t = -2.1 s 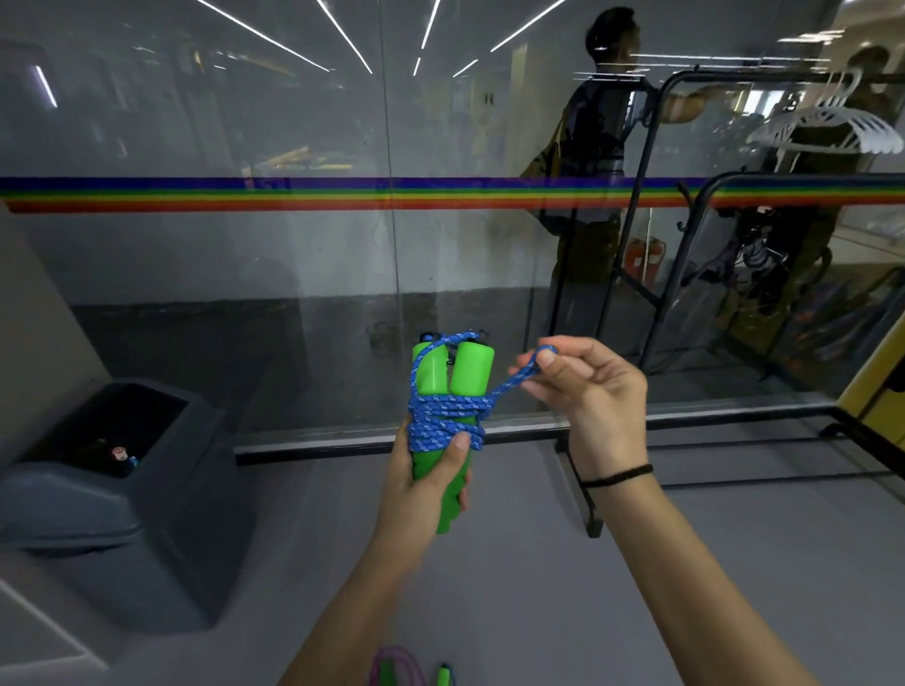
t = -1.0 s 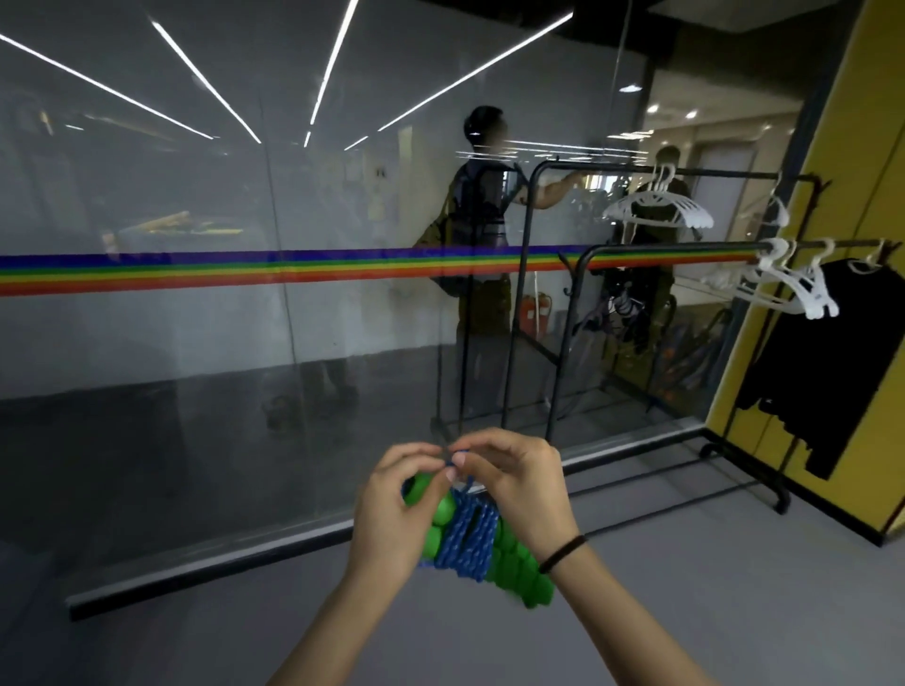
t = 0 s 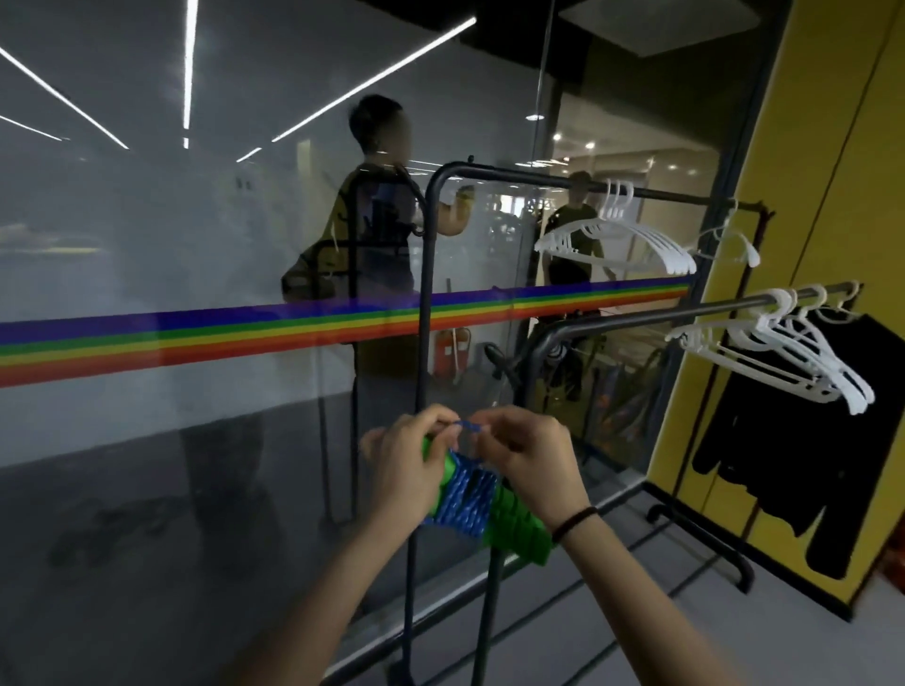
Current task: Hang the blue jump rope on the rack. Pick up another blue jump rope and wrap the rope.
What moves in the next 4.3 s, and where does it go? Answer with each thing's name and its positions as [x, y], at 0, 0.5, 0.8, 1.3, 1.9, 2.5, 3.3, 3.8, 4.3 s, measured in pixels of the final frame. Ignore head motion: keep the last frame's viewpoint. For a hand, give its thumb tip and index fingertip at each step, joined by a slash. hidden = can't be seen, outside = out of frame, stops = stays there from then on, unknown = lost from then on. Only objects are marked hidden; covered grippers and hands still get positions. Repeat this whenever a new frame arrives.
blue jump rope with green handles: [475, 502] [471, 442] [494, 478] [487, 469] [488, 491] stops
left hand: [457, 426]/[460, 423] [479, 371]/[484, 372] [506, 405]/[511, 411] [505, 425]/[496, 428] outside unknown
right hand: [474, 432]/[470, 422] [493, 382]/[491, 376] [517, 425]/[513, 416] [507, 430]/[508, 433] outside unknown

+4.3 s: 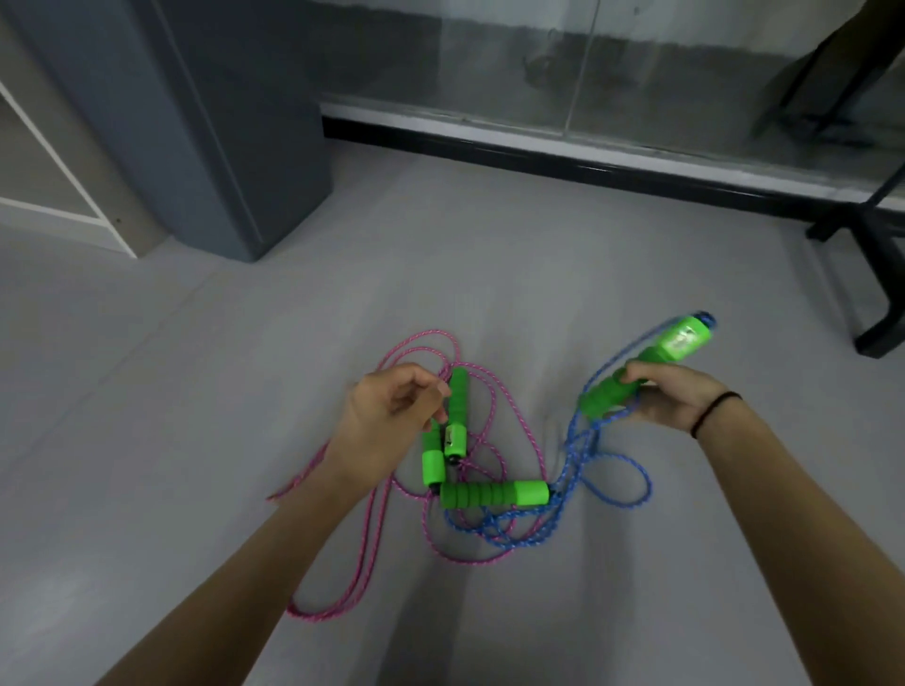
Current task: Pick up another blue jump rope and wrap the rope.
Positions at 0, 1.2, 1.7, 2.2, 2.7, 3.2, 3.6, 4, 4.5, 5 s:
blue jump rope with green handles: [587, 431] [616, 459] [511, 482] [530, 382] outside hidden hidden hidden hidden hidden
left hand: [441, 389]/[450, 398] [459, 417]/[465, 429] [448, 422]/[453, 434] [526, 290]/[506, 301] unknown
right hand: [623, 383]/[622, 375] [757, 376]/[757, 390] [480, 475]/[491, 470] [525, 317]/[550, 310] unknown

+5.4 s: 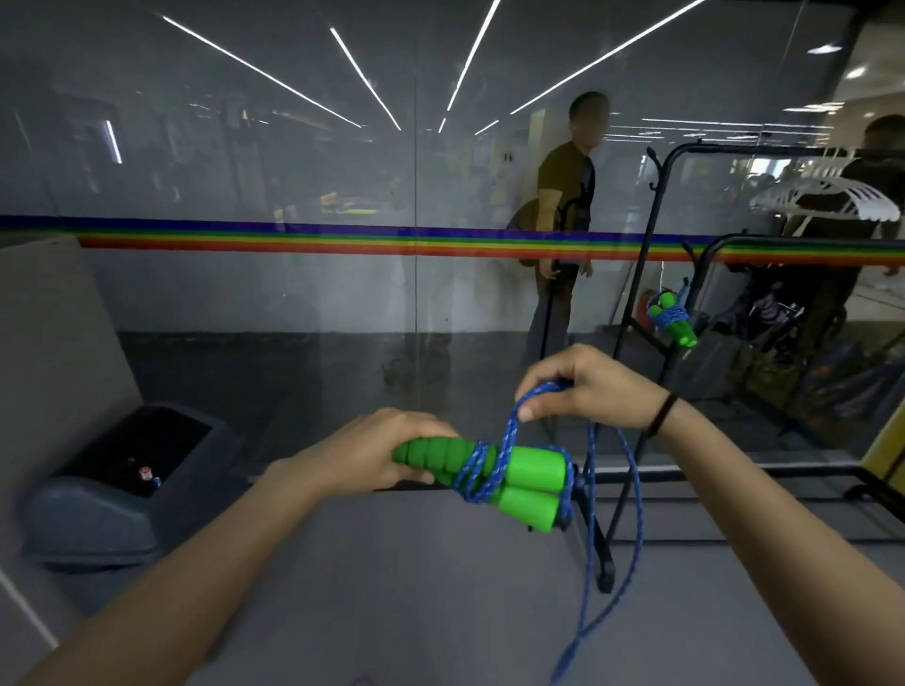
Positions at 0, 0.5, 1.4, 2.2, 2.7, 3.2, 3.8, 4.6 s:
blue jump rope with green handles: [488, 474] [459, 380] [466, 453] [486, 521] [453, 390] [484, 508] [433, 386] [482, 499]
left hand: [437, 482]/[462, 448] [455, 418]/[449, 397] [425, 473]/[449, 430] [438, 512]/[456, 493] [440, 423]/[432, 414] [443, 513]/[477, 469] [434, 415]/[423, 408] [466, 538]/[470, 469]
right hand: [516, 415]/[514, 410] [490, 430]/[494, 464] [500, 451]/[499, 448] [472, 464]/[483, 456] [483, 439]/[493, 471] [483, 459]/[487, 457] [477, 437]/[483, 457] [456, 465]/[477, 463]

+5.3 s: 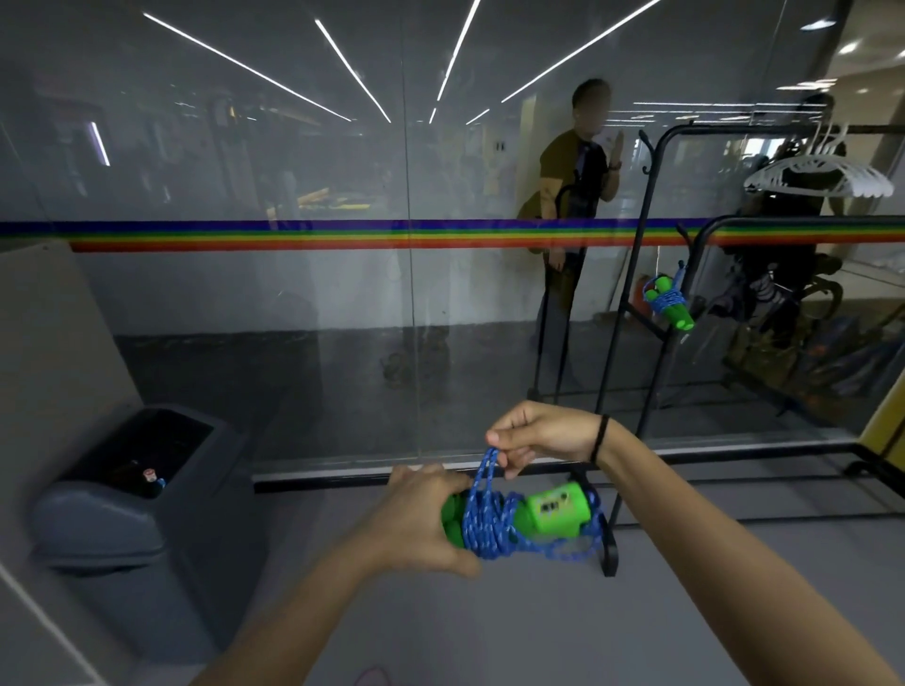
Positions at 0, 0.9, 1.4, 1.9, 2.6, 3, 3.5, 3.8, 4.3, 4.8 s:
blue jump rope with green handles: [502, 521] [491, 433] [478, 424] [472, 430] [470, 416] [471, 423] [471, 434] [469, 441] [435, 434] [406, 435]
left hand: [477, 567]/[465, 523] [506, 494]/[539, 469] [495, 460]/[493, 430] [525, 474]/[482, 420] [485, 457]/[434, 376] [486, 459]/[437, 389] [489, 474]/[448, 403] [495, 491]/[458, 417] [457, 456]/[450, 431] [408, 442]/[437, 453]
right hand: [482, 438]/[502, 464] [499, 416]/[486, 425] [506, 400]/[507, 396] [512, 414]/[507, 399] [492, 425]/[485, 403] [495, 431]/[497, 427] [490, 433]/[489, 426] [500, 441]/[496, 433] [509, 400]/[512, 413] [510, 406]/[515, 417]

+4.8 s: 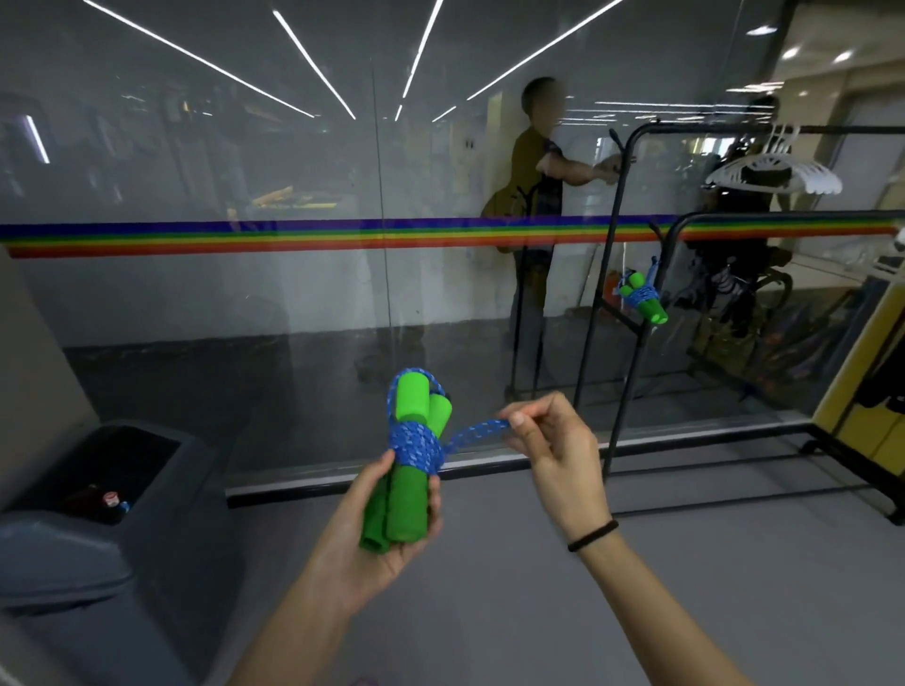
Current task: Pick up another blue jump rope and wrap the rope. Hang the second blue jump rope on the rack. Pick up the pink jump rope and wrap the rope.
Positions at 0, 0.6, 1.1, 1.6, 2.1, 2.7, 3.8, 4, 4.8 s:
blue jump rope with green handles: [412, 453] [539, 469] [612, 333] [624, 262] [643, 272] stops
left hand: [410, 457]/[436, 464] [540, 428]/[538, 399] [611, 326]/[613, 311] [628, 234]/[631, 222] [656, 248]/[655, 242] [526, 324]/[536, 319] outside outside outside
right hand: [510, 412]/[516, 423] [534, 390]/[539, 396] [602, 310]/[616, 313] [641, 238]/[643, 238] [664, 244]/[667, 238] [597, 310]/[597, 305] outside outside outside

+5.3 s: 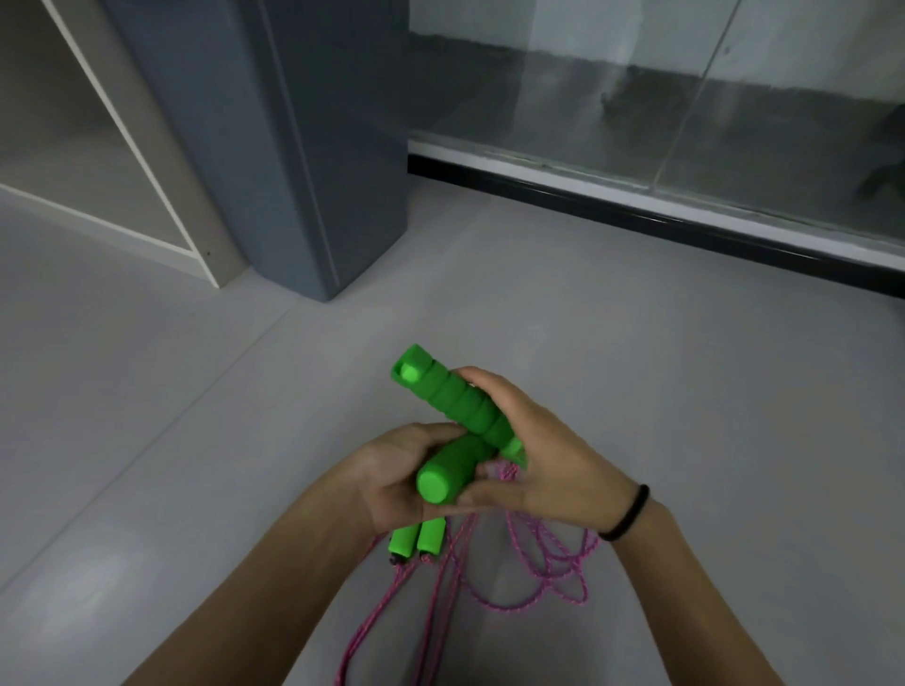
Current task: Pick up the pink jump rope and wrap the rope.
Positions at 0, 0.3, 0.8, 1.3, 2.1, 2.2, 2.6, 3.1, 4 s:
pink jump rope with green handles: [460, 431] [465, 463] [487, 434] [527, 298] hidden hidden hidden hidden hidden
left hand: [480, 436]/[502, 448] [489, 414]/[503, 455] [497, 481]/[523, 417] [527, 400]/[527, 270] unknown
right hand: [454, 490]/[449, 377] [495, 465]/[448, 423] [552, 419]/[510, 362] [584, 229]/[533, 277] unknown

